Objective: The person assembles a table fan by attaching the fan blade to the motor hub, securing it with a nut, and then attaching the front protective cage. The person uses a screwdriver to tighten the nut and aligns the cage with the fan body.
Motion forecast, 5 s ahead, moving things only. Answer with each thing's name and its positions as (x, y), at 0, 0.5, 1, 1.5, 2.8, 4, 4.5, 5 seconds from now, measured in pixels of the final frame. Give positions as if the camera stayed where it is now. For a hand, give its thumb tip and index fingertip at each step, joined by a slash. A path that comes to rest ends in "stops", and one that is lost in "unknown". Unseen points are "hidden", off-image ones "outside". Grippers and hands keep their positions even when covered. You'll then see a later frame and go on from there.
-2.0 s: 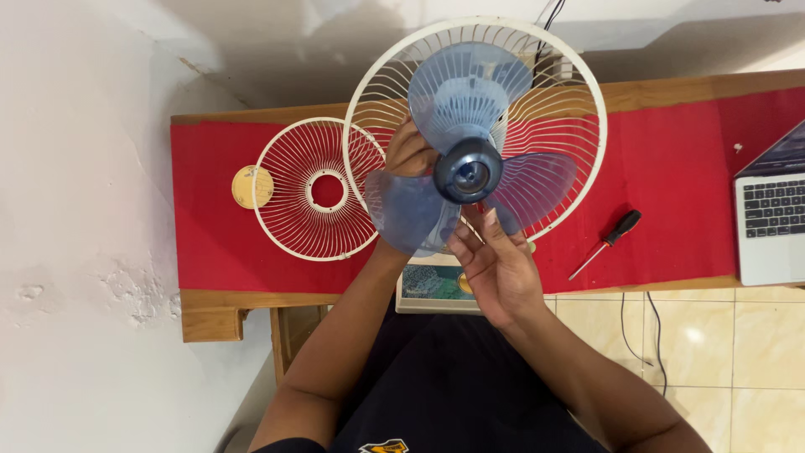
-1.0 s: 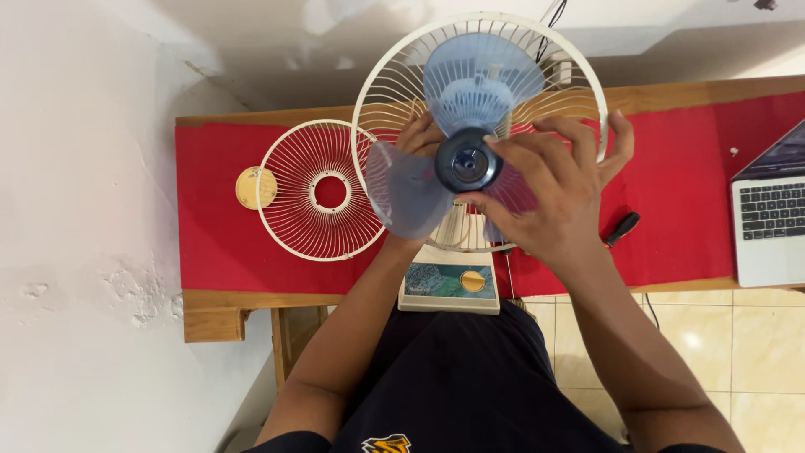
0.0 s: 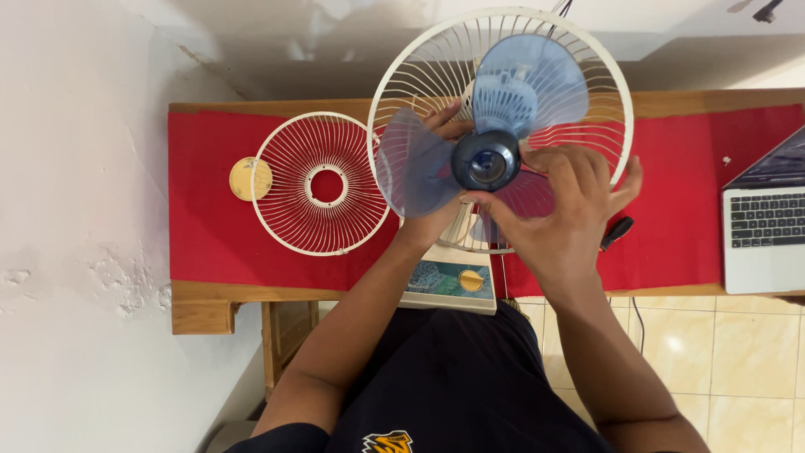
left hand: (492, 165)/(483, 146) (492, 171)/(477, 146) (487, 173)/(452, 123) (485, 177)/(464, 142) (495, 173)/(482, 145) (494, 173)/(478, 145) (476, 167)/(457, 145) (481, 168)/(466, 144)
right hand: (471, 199)/(526, 163) (472, 199)/(524, 168) (472, 203)/(523, 183) (465, 205)/(518, 183) (478, 207)/(539, 202) (473, 203)/(532, 194) (478, 206)/(542, 206) (481, 210)/(543, 204)

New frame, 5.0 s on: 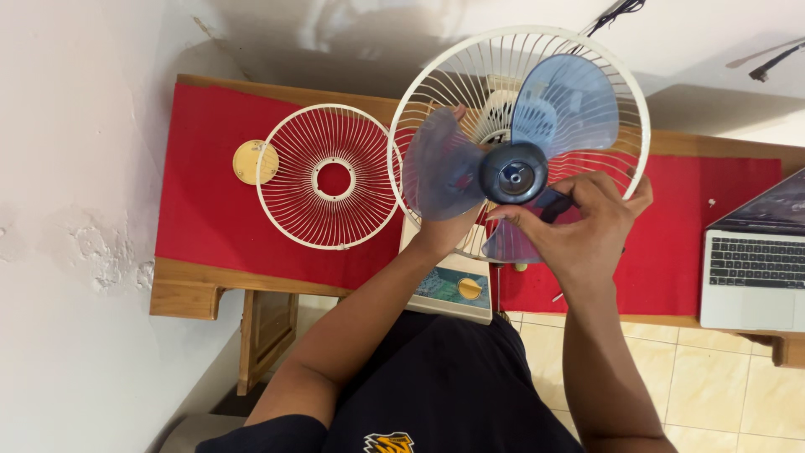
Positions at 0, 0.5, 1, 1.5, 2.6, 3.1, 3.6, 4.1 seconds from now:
blue three-blade fan propeller: (513, 174) (506, 177) (510, 174) (512, 178) (508, 170) (504, 167) (498, 165) (493, 159)
left hand: (501, 174)/(491, 149) (506, 179)/(489, 150) (509, 181)/(498, 150) (504, 179)/(495, 161) (502, 186)/(486, 150) (500, 180)/(482, 145) (496, 181)/(479, 150) (499, 171)/(476, 133)
right hand: (496, 214)/(556, 215) (493, 216)/(551, 210) (491, 214)/(552, 220) (493, 217)/(551, 213) (490, 206)/(542, 194) (487, 200)/(542, 180) (481, 197)/(534, 180) (477, 193)/(526, 180)

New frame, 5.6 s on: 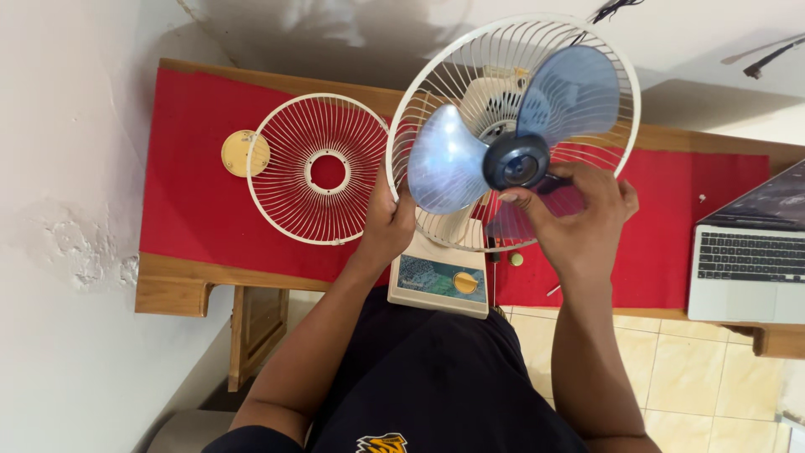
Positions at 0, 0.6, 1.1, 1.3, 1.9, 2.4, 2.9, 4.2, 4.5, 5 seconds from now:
small olive-green cap nut: (516, 259) (516, 259) (516, 259) (516, 259) (516, 259) (516, 259) hidden (527, 170) stops
left hand: (416, 183)/(418, 152) (416, 183)/(425, 157) (421, 187)/(420, 149) (427, 190)/(424, 148) (430, 205)/(431, 158) (435, 205)/(429, 156) (418, 191)/(423, 157) (436, 209)/(432, 151) (437, 208)/(438, 158) (434, 209)/(437, 158)
right hand: (505, 196)/(551, 170) (489, 190)/(545, 176) (508, 185)/(561, 174) (520, 188)/(571, 123) (526, 189)/(566, 140) (524, 182)/(564, 156) (516, 261)/(522, 245) (527, 181)/(537, 156) (532, 184)/(534, 161) (519, 182)/(544, 161)

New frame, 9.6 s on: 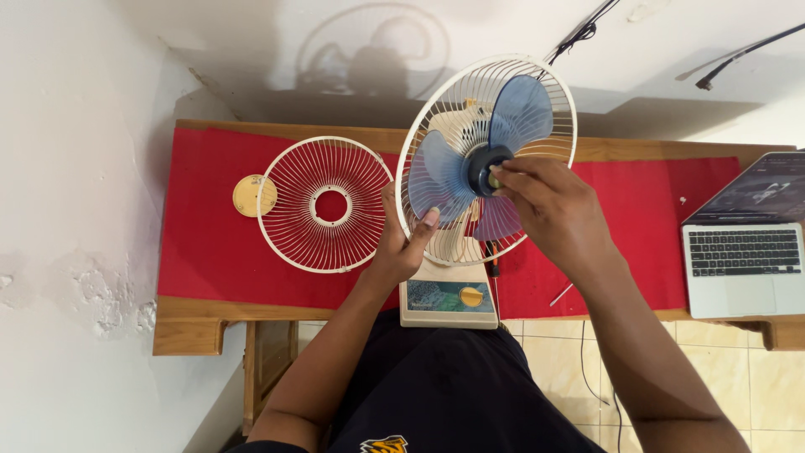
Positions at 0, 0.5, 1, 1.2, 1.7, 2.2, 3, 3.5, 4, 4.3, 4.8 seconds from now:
right hand: (503, 188)/(498, 172) (498, 196)/(520, 159) (504, 195)/(513, 164) (507, 192)/(507, 165) (499, 192)/(505, 163) (496, 186)/(492, 167) (487, 186)/(497, 164) (506, 195)/(487, 185) (488, 203)/(516, 184) (488, 194)/(523, 198) (500, 200)/(508, 169)

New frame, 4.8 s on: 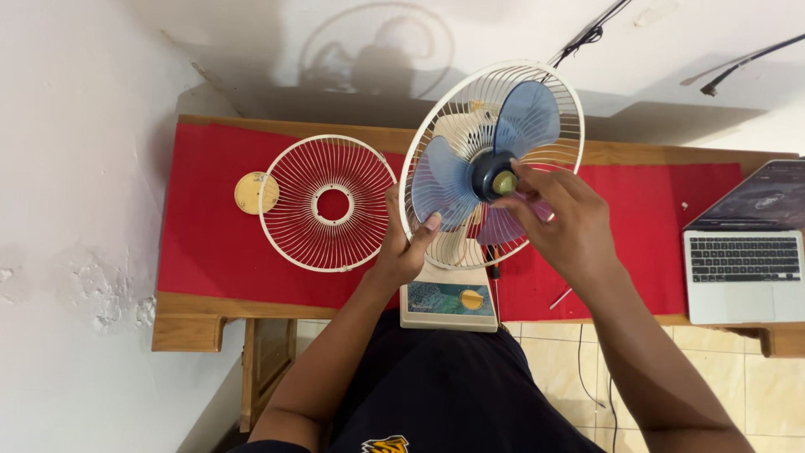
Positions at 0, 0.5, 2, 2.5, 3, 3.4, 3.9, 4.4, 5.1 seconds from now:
left hand: (435, 218)/(421, 187) (438, 219)/(422, 187) (437, 219)/(424, 175) (447, 222)/(432, 178) stops
right hand: (507, 201)/(516, 171) (508, 207)/(533, 192) (509, 199)/(510, 178) (507, 194)/(511, 169) (505, 200)/(501, 183) (501, 201)/(518, 171) (511, 195)/(512, 174) (495, 190)/(523, 173) (499, 198)/(518, 178)

